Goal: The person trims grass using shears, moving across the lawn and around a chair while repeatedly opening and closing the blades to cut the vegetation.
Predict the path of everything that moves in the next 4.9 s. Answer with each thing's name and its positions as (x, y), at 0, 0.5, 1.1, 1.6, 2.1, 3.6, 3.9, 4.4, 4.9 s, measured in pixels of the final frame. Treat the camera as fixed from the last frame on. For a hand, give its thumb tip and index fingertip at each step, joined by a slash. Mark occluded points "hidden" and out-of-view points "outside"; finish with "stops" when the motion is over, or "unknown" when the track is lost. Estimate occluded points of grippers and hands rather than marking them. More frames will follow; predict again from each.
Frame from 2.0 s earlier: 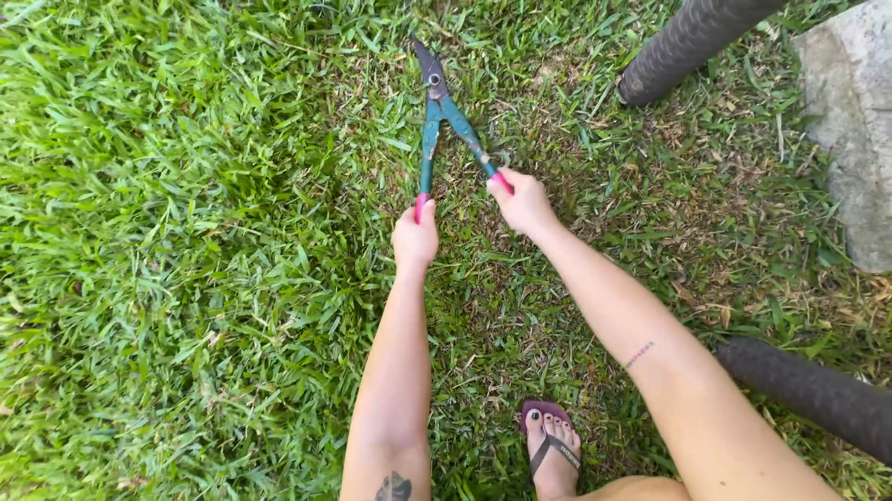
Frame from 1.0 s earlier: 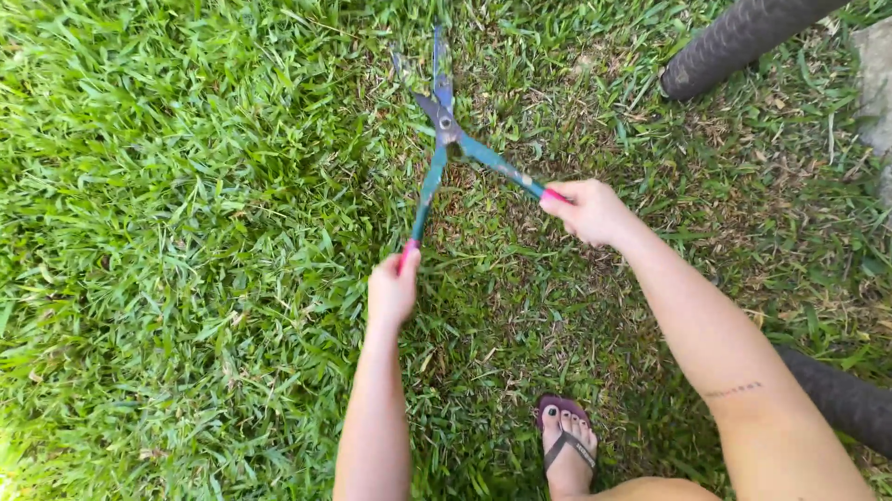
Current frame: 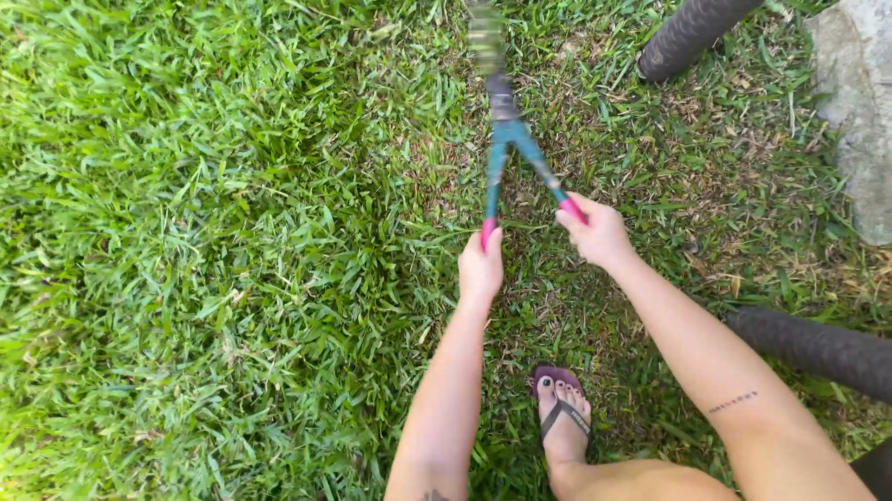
garden shears with teal and pink handles: (506, 124) (356, 289) (438, 214) (445, 213) (485, 201) (477, 163) (556, 134) (349, 282) (552, 128)
left hand: (492, 229)/(488, 240) (426, 375)/(437, 378) (407, 319)/(403, 333) (447, 316)/(444, 329) (457, 313)/(452, 319) (505, 261)/(505, 274) (523, 220)/(513, 225) (441, 343)/(452, 340) (531, 241)/(521, 256)
right hand: (555, 221)/(557, 197) (452, 329)/(444, 305) (520, 287)/(515, 270) (503, 296)/(508, 277) (574, 279)/(573, 259) (559, 237)/(558, 214) (582, 224)/(580, 215) (458, 300)/(444, 276) (598, 234)/(599, 215)

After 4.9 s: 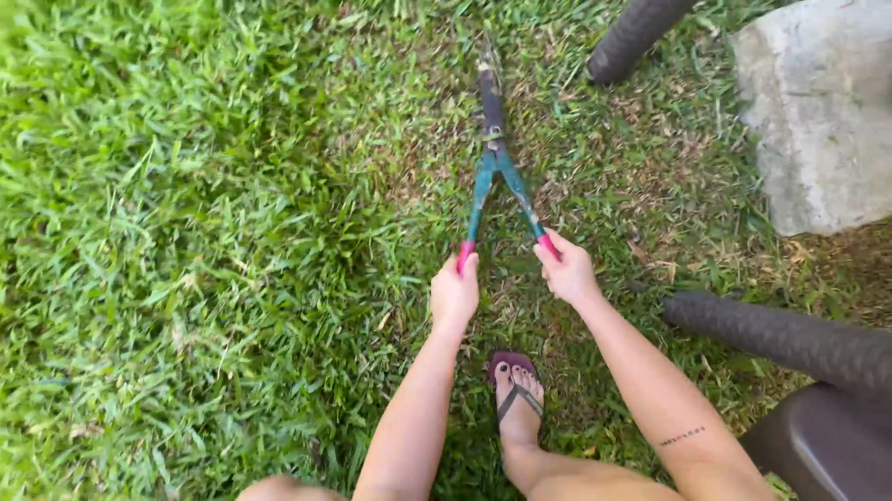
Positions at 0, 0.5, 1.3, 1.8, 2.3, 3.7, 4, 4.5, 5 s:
garden shears with teal and pink handles: (495, 147) (504, 127) (521, 130) (532, 84) (535, 88) (457, 136) (504, 98) (492, 60) (488, 117)
left hand: (472, 255)/(464, 269) (456, 217)/(446, 239) (459, 223)/(449, 241) (475, 173)/(465, 197) (488, 173)/(479, 194) (439, 250)/(443, 266) (437, 180)/(424, 210) (450, 159)/(442, 177) (454, 212)/(444, 229)
right hand: (536, 250)/(539, 232) (564, 216)/(563, 199) (579, 227)/(579, 207) (562, 179)/(564, 168) (558, 180)/(562, 167) (523, 229)/(524, 206) (571, 191)/(571, 174) (538, 157)/(539, 141) (512, 212)/(513, 200)

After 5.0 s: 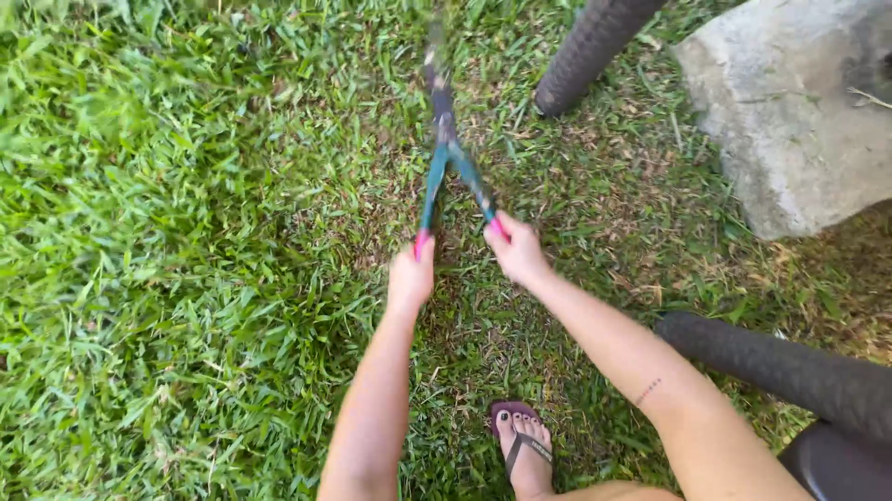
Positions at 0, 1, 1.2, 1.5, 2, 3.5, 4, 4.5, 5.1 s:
garden shears with teal and pink handles: (446, 138) (515, 202) (507, 181) (514, 167) (509, 176) (477, 209) (501, 178) (522, 194) (523, 129)
left hand: (430, 241)/(424, 258) (448, 287)/(430, 301) (432, 255)/(414, 266) (456, 252)/(439, 265) (440, 262)/(425, 275) (424, 325)/(412, 336) (445, 275)/(432, 290) (451, 288)/(438, 298) (455, 212)/(437, 232)
right hand: (488, 231)/(488, 217) (540, 317)/(545, 287) (519, 293)/(529, 265) (521, 277)/(531, 250) (552, 284)/(556, 257) (551, 314)/(553, 283) (548, 290)/(552, 263) (562, 307)/(566, 277) (527, 241)/(534, 219)

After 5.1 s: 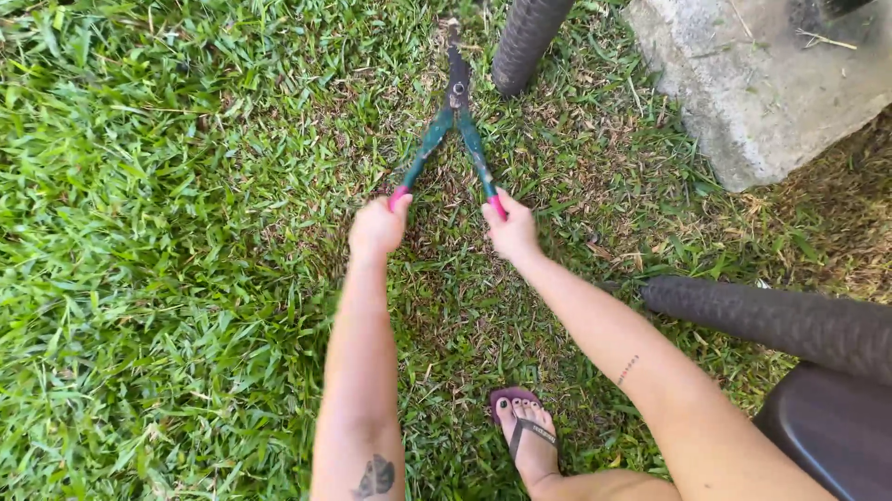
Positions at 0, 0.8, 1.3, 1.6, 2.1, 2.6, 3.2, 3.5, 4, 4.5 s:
garden shears with teal and pink handles: (457, 104) (436, 86) (391, 140) (464, 120) (226, 346) (158, 371) (280, 284) (198, 445) (317, 266) (572, 230)
left hand: (407, 195)/(396, 218) (416, 183)/(411, 210) (395, 248)/(395, 271) (411, 207)/(396, 216) (290, 432)/(311, 446) (243, 496)/(253, 493) (277, 400)/(205, 420) (294, 439)/(238, 445) (378, 362)/(430, 366) (572, 350)/(559, 369)
right hand: (479, 212)/(484, 190) (484, 181)/(488, 160) (462, 227)/(462, 199) (499, 221)/(505, 194) (325, 370)/(315, 346) (315, 415)/(311, 399) (394, 328)/(396, 324) (337, 439)/(333, 425) (471, 365)/(475, 342) (664, 369)/(685, 330)

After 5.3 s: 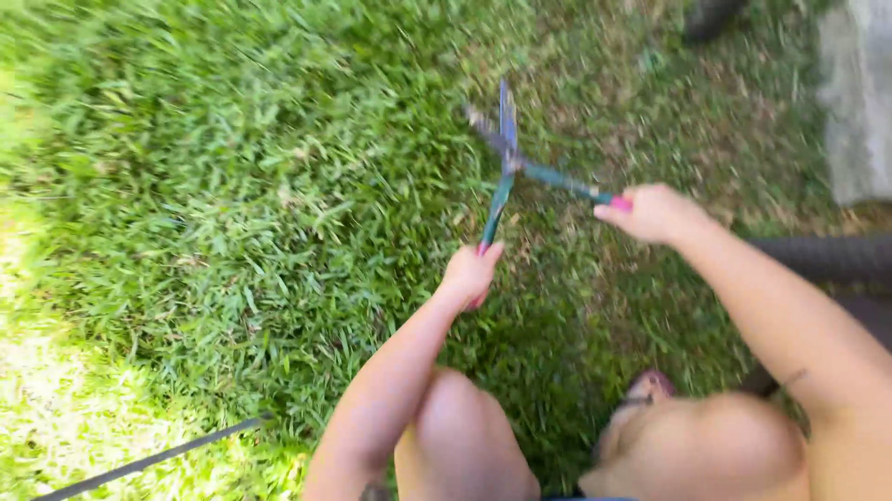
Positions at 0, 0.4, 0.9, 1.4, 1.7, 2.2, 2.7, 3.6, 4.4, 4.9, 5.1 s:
garden shears with teal and pink handles: (513, 163) (470, 232) (450, 217) (429, 225) (422, 189) (417, 173) (416, 140) (411, 133) (407, 125) (410, 131) (406, 133)
left hand: (501, 245)/(491, 267) (438, 333)/(430, 347) (424, 306)/(416, 322) (428, 308)/(423, 326) (387, 274)/(382, 291) (412, 255)/(407, 273) (384, 215)/(377, 237) (396, 191)/(390, 210) (364, 184)/(357, 201) (400, 190)/(393, 210) (404, 195)/(401, 214)
right hand: (600, 212)/(625, 211) (579, 267)/(603, 262) (527, 272)/(547, 276) (483, 293)/(502, 300) (501, 243)/(522, 247) (468, 243)/(487, 251) (491, 186)/(513, 186) (461, 179)/(483, 188) (476, 155)/(500, 156) (450, 175)/(471, 186) (450, 187)/(472, 194)

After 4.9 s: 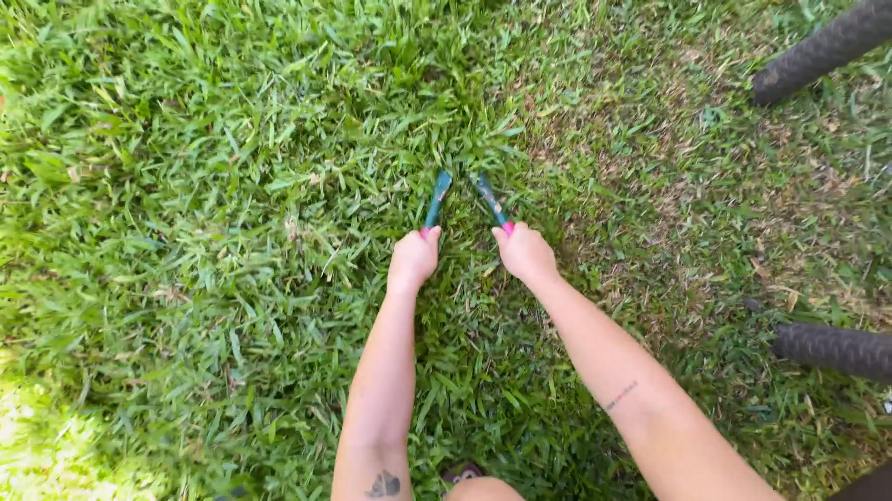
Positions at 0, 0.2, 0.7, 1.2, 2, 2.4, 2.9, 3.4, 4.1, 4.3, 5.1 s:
garden shears with teal and pink handles: (460, 170) (456, 172) (429, 212) (466, 194) (539, 151) (420, 174) (282, 274) (479, 214) (494, 229) (507, 214) (505, 252)
left hand: (437, 229)/(424, 247) (442, 236)/(433, 253) (465, 314)/(465, 322) (453, 279)/(440, 282) (496, 246)/(490, 238) (413, 266)/(406, 268) (359, 373)/(361, 370) (420, 311)/(413, 297) (445, 323)/(436, 308) (441, 298)/(437, 289) (449, 354)/(443, 342)
right hand: (497, 225)/(515, 238) (495, 237)/(515, 246) (511, 293)/(532, 283) (502, 265)/(517, 272) (561, 252)/(566, 263) (470, 251)/(484, 262) (394, 340)/(405, 327) (564, 291)/(574, 302) (563, 315)/(568, 328) (563, 307)/(564, 319) (575, 342)/(579, 352)

